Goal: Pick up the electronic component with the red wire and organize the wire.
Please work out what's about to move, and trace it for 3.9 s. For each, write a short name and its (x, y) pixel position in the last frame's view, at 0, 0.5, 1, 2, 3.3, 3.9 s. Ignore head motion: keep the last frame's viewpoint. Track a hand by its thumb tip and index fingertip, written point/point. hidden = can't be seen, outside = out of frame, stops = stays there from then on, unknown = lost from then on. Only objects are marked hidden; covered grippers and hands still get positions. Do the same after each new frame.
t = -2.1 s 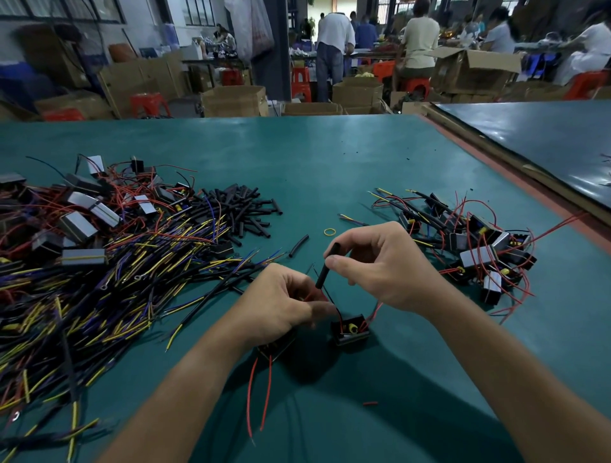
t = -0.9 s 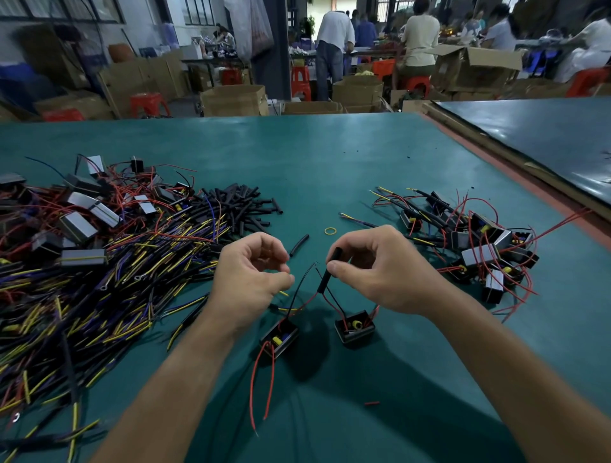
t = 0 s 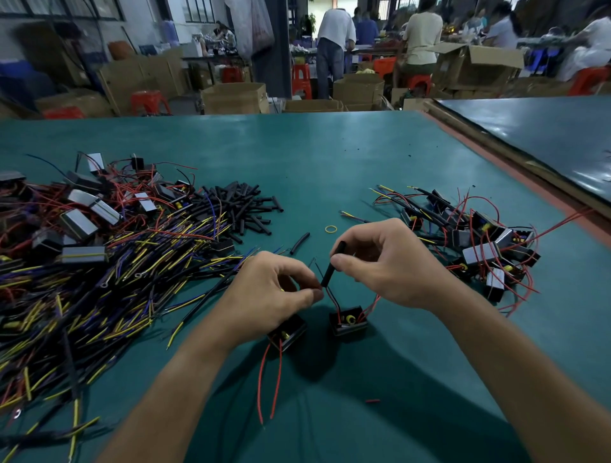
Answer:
black module with red wires: (348, 321) (336, 317) (337, 317) (327, 326) (329, 318) (319, 324)
black module with red wires: (287, 331) (300, 324) (302, 323) hidden (292, 327) (285, 330)
short black sleeve tube: (332, 264) (331, 271) (331, 268) (326, 282) (318, 289) (309, 298)
left hand: (323, 296)/(318, 294) (325, 300)/(316, 273) (333, 285)/(324, 288) (331, 295)/(319, 298) (316, 261)/(323, 262) (321, 261)/(328, 266)
right hand: (331, 258)/(335, 266) (329, 263)/(333, 269) (333, 251)/(334, 259) (289, 220)/(287, 231) (346, 255)/(330, 254) (332, 242)/(337, 260)

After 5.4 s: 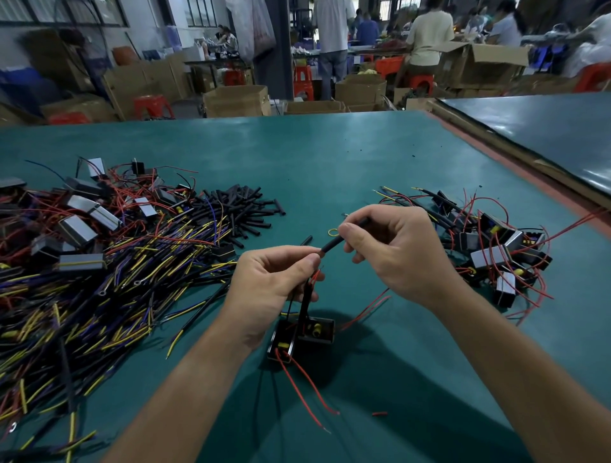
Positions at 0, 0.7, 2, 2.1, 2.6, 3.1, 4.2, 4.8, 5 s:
black module with red wires: (318, 330) (319, 332) (325, 338) (324, 339) (325, 340) (327, 339) stops
black module with red wires: (284, 339) (285, 342) (292, 335) (291, 335) (291, 339) (293, 339) (297, 330) stops
short black sleeve tube: (305, 302) (312, 305) (317, 321) (316, 323) (322, 326) (326, 317) stops
short black sleeve tube: (341, 238) (331, 258) (320, 277) (317, 289) (324, 290) (332, 289) (323, 291) stops
black-sleeved yellow and blue cable: hidden hidden hidden hidden hidden hidden (237, 262) (259, 279) (281, 291)
left hand: (317, 258)/(324, 254) (329, 288)/(316, 265) (315, 311)/(319, 310) (320, 310)/(316, 313) (321, 312)/(315, 319) (325, 308)/(320, 313) (239, 261)/(238, 258) (276, 250)/(277, 245) (304, 265)/(299, 262)
right hand: (340, 226)/(342, 237) (326, 242)/(335, 259) (302, 286)/(313, 293) (310, 268)/(314, 282) (331, 266)/(337, 277) (347, 267)/(354, 277) (369, 218)/(362, 230) (361, 227)/(353, 224) (350, 238)/(336, 214)

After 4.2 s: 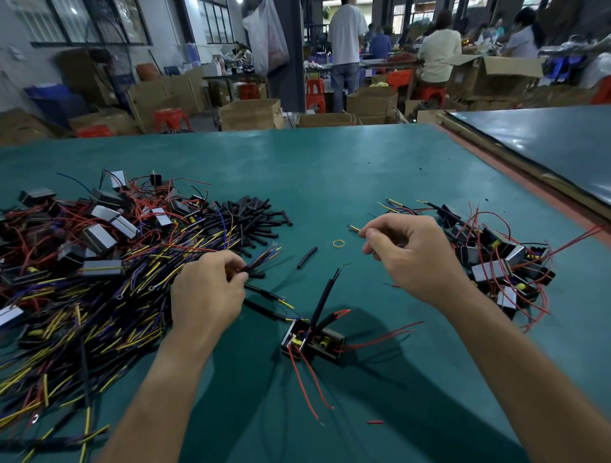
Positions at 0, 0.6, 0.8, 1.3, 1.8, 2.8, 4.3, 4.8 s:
short black sleeve tube: (324, 299) (324, 299) (324, 299) (327, 292) (331, 285) (319, 316) stops
black-sleeved yellow and blue cable: (243, 270) (262, 287) (282, 299) (292, 261) (400, 196) (391, 215) (394, 232) (403, 224)
left hand: (245, 270)/(244, 267) (279, 260)/(280, 255) (304, 274)/(300, 271) (282, 252)/(285, 236) (354, 320)/(345, 305) (337, 288)/(338, 289) (334, 285)/(334, 294) (330, 284)/(333, 290)
right hand: (369, 230)/(361, 242) (361, 239)/(352, 236) (349, 250)/(336, 226) (295, 293)/(327, 306) (363, 225)/(360, 251) (348, 259)/(345, 264) (354, 294)/(340, 294) (346, 280)/(347, 284)

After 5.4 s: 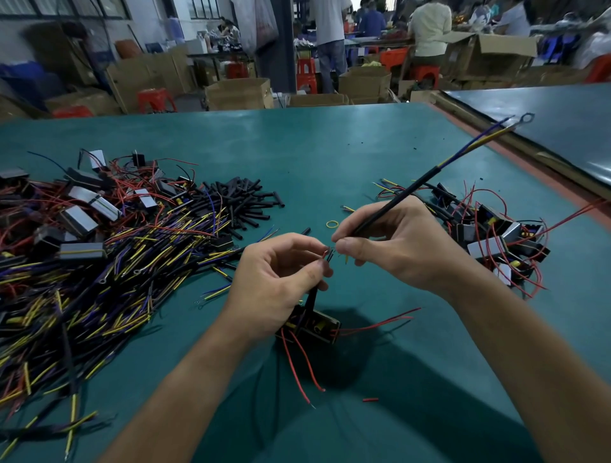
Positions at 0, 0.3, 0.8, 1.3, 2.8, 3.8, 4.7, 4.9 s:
black module with red wires: (324, 327) (323, 326) (323, 327) (323, 330) (321, 328) (319, 337) (302, 344) (296, 340)
black module with red wires: (292, 321) (292, 321) (290, 320) (289, 323) (288, 319) (288, 326) (280, 325) (277, 334)
short black sleeve tube: (311, 298) (312, 297) (313, 292) (311, 298) (323, 274) (327, 286) hidden hidden
black-sleeved yellow and blue cable: (411, 189) (402, 188) (407, 203) (404, 203) (401, 202) (399, 200) (384, 194) (366, 188)
left hand: (324, 264)/(330, 256) (327, 260)/(331, 259) (315, 253)/(329, 261) (322, 265)/(330, 275) (320, 261)/(325, 271) (328, 275)/(327, 289) (332, 295)/(332, 293) (335, 296)/(330, 299)
right hand: (337, 246)/(339, 243) (332, 248)/(339, 245) (333, 252)/(336, 255) (336, 264)/(333, 266) (337, 254)/(338, 265) (333, 254)/(336, 261) (323, 266)/(337, 271) (319, 274)/(333, 277)

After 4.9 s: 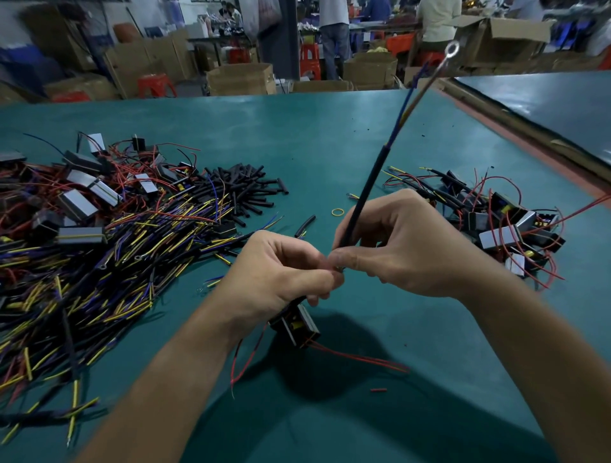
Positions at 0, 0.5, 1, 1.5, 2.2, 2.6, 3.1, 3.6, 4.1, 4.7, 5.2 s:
black module with red wires: (282, 322) hidden hidden hidden (268, 320) (271, 314) (270, 316) (269, 319) (271, 316) (267, 321) (262, 330)
short black sleeve tube: hidden hidden hidden hidden (325, 288) (323, 276) (320, 273) (321, 271) (308, 278) (292, 287) (290, 296)
black-sleeved yellow and blue cable: (377, 170) (363, 174) (365, 187) (367, 188) (380, 183) (404, 188) (361, 168) (374, 168) (382, 170) (421, 198) (409, 191)
left hand: (342, 284)/(337, 286) (327, 264)/(326, 270) (319, 256)/(320, 265) (322, 251)/(324, 258) (333, 263)/(330, 269) (333, 253)/(332, 263) (322, 248)/(318, 256) (318, 245)/(320, 260) (317, 254)/(327, 249) (319, 250)/(327, 245) (326, 261)/(335, 258)
right hand: (326, 260)/(341, 263) (333, 250)/(340, 261) (330, 255)/(338, 266) (326, 248)/(336, 264) (326, 246)/(329, 253) (333, 246)/(335, 239) (331, 248)/(331, 240) (335, 243)/(337, 244) (339, 241)/(340, 245) (334, 241)/(333, 240) (333, 246)/(332, 246)

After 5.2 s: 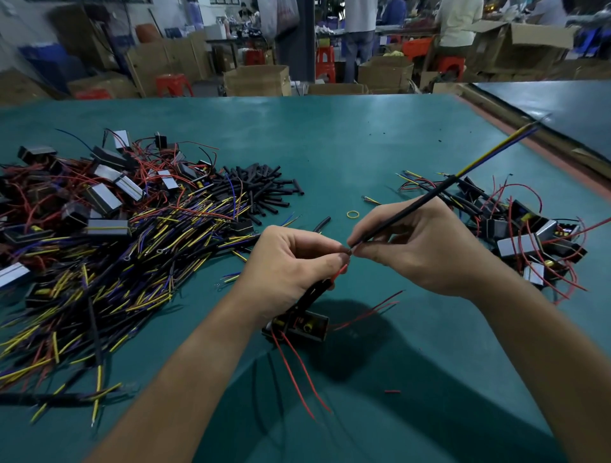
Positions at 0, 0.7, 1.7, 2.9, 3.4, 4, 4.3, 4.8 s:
black module with red wires: (279, 326) (279, 325) (279, 322) (278, 323) (279, 328) (284, 318) (286, 313) (283, 321)
black-sleeved yellow and blue cable: (430, 196) (449, 221) (449, 230) (449, 235) (447, 220) (430, 212) (433, 212) (441, 212)
left hand: (343, 261)/(353, 259) (347, 260)/(348, 259) (337, 251)/(344, 251) (335, 251)/(344, 260) (343, 256)/(347, 263) (343, 251)/(348, 256) (341, 253)/(350, 257) (345, 258)/(350, 262)

